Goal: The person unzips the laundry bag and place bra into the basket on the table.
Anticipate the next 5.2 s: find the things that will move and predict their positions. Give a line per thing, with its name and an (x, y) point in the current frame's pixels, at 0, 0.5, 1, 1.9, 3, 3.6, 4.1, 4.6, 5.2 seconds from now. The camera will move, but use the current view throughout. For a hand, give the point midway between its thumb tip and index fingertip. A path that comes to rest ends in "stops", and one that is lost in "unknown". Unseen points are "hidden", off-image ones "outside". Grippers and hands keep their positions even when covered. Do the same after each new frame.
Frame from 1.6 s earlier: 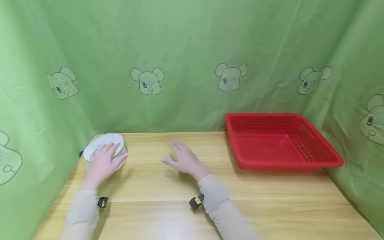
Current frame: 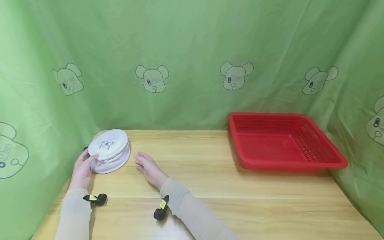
white round mesh laundry bag: (110, 151) (114, 150) (121, 153) (139, 157) (168, 160) (177, 159) stops
left hand: (104, 150) (110, 151) (118, 153) (135, 155) (164, 156) (172, 158) (172, 157) (169, 154) (171, 151)
right hand: (147, 153) (147, 155) (152, 152) (168, 157) (194, 163) (203, 159) (205, 156) (206, 153) (197, 151)

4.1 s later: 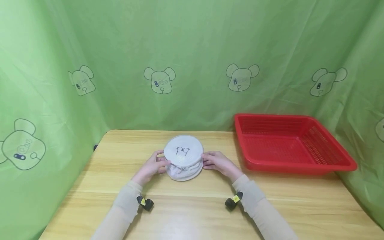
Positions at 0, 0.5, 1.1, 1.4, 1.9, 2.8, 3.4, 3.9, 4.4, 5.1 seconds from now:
right hand: (210, 156) (211, 153) (202, 150) (189, 164) (190, 174) (194, 174) (198, 172) (201, 171) (201, 166) (203, 164)

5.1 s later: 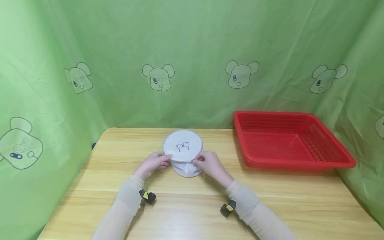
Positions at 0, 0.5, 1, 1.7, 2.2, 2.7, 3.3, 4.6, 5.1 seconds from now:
right hand: (203, 162) (203, 162) (203, 162) (205, 160) (206, 160) (208, 158) (210, 155) (213, 151) (214, 149)

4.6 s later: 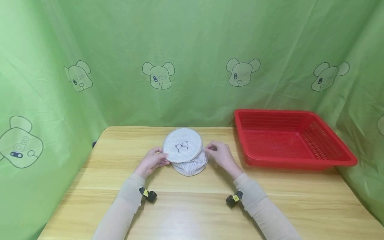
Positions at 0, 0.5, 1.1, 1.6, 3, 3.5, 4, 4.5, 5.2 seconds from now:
left hand: (177, 154) (177, 154) (177, 154) (177, 154) (184, 157) (188, 164) (185, 155) (181, 151) (178, 150)
right hand: (214, 149) (215, 148) (215, 146) (216, 145) (218, 144) (218, 145) (214, 149) (211, 152) (206, 155)

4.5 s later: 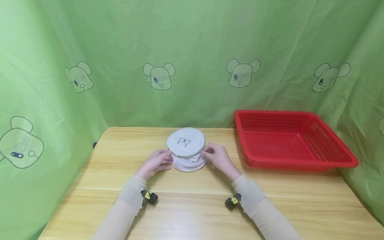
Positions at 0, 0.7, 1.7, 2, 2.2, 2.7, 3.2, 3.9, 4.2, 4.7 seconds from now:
right hand: (212, 153) (207, 156) (202, 159) (201, 161) (200, 162) (200, 163) (202, 161) (205, 158) (207, 157) (208, 156)

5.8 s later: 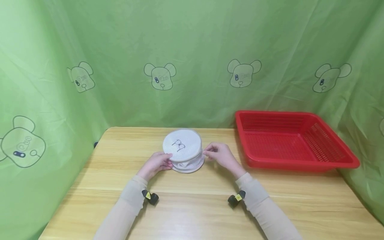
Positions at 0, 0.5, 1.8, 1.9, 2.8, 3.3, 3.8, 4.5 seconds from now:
right hand: (213, 152) (214, 150) (216, 148) (216, 148) (212, 155) (208, 158) (205, 160) (205, 160)

